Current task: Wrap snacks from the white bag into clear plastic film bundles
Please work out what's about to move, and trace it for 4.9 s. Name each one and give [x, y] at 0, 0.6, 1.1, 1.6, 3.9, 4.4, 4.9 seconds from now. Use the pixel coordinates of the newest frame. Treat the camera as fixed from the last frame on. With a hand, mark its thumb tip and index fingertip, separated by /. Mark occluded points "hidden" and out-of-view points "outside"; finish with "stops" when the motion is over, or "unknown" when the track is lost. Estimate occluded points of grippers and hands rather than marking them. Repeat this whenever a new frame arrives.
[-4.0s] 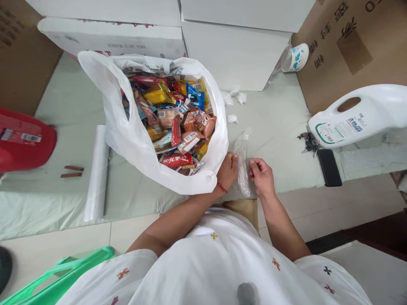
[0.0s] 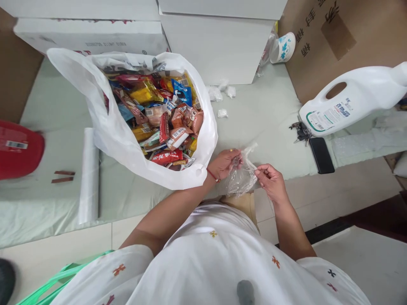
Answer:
clear plastic film sheet: [242, 175] [239, 176] [236, 177] [235, 178] [240, 161] [244, 156] [247, 151]
right hand: [256, 171]/[256, 172] [251, 155]/[249, 155] [245, 154]/[243, 155] [246, 161]/[249, 164] [260, 152]/[261, 156] [271, 146]/[260, 152] [267, 152]/[270, 154]

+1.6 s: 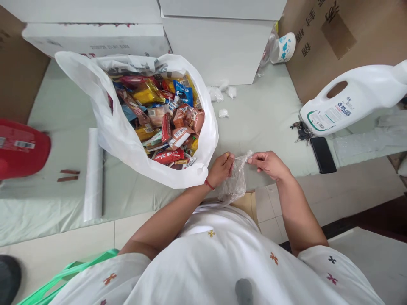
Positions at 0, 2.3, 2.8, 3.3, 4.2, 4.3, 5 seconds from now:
clear plastic film sheet: [235, 177] [241, 162] [244, 157] [248, 151] [247, 151] [245, 149] [246, 159]
left hand: [238, 153]/[231, 165] [222, 148]/[222, 151] unknown
right hand: [246, 160]/[249, 163] [261, 151]/[261, 155] [271, 144]/[260, 151] [268, 151]/[271, 153] [271, 149]/[271, 152] [269, 149]/[264, 153] [264, 164]/[268, 164]

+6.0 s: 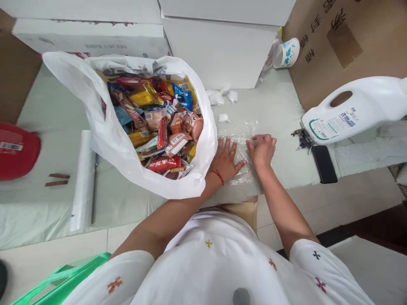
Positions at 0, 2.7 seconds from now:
clear plastic film sheet: [241, 152] [239, 161]
slim red snack packet: [162, 133] [170, 107]
right hand: [250, 141]/[253, 141] [171, 121]/[177, 116]

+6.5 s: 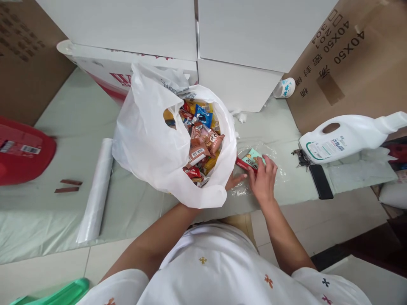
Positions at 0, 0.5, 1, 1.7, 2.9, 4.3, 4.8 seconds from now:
clear plastic film sheet: [256, 169] [259, 171] [261, 171] [264, 173] [264, 163] [258, 160] [257, 162]
mint green snack packet: [253, 158] [256, 162] [259, 163] [260, 166] [262, 173] hidden [260, 168]
slim red snack packet: [245, 165] [255, 179] [255, 179] [270, 164] hidden hidden [266, 177]
right hand: [249, 170]/[253, 159] [242, 198]/[238, 196] [251, 202]/[246, 198] [251, 203]/[245, 199] [268, 183]/[264, 182] [262, 167]/[261, 168] [275, 158]/[274, 158]

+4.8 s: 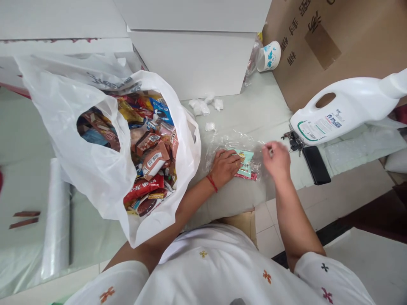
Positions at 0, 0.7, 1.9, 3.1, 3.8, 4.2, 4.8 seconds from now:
clear plastic film sheet: [238, 157] [227, 159] [229, 167] [232, 165] [226, 164] [229, 172] [230, 189]
mint green snack packet: [244, 163] [236, 163] [235, 164] [239, 165] [242, 164] [237, 163] [232, 179]
slim red snack packet: [246, 176] [238, 176] [227, 177] [250, 178] [244, 155] [238, 181] [242, 179]
left hand: [241, 164]/[242, 165] [238, 163]/[238, 165] [197, 175]/[206, 175] [250, 175]/[256, 165] [237, 176]/[250, 157] [236, 174]/[247, 165] [231, 170]/[240, 170]
right hand: [259, 148]/[259, 148] [239, 156]/[234, 157] [230, 178]/[231, 172] [260, 167]/[260, 169] [238, 171]/[239, 161] [243, 176]/[242, 160] [240, 178]/[234, 167]

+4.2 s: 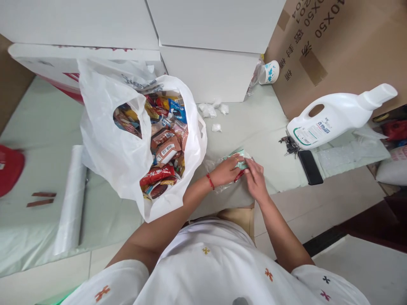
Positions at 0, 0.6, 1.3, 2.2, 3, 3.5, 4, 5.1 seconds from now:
clear plastic film sheet: [232, 167] [232, 182] [237, 177] [235, 168] [235, 166] [234, 165] [234, 167] hidden
mint green snack packet: [240, 159] [235, 173] [237, 167] [235, 169] [235, 166] [235, 166] [233, 168] hidden
left hand: [238, 169]/[248, 162] [234, 164]/[242, 166] [238, 177]/[241, 171] [227, 170]/[237, 165] [229, 162]/[230, 162] [232, 160]/[231, 154] [232, 159]/[227, 161] [169, 213]/[176, 218]
right hand: [245, 171]/[244, 157] [242, 173]/[236, 162] [230, 209]/[232, 194] [237, 159]/[234, 161] [244, 174]/[241, 161] [237, 170]/[236, 159] [236, 161]/[237, 164] [259, 138]/[259, 141]

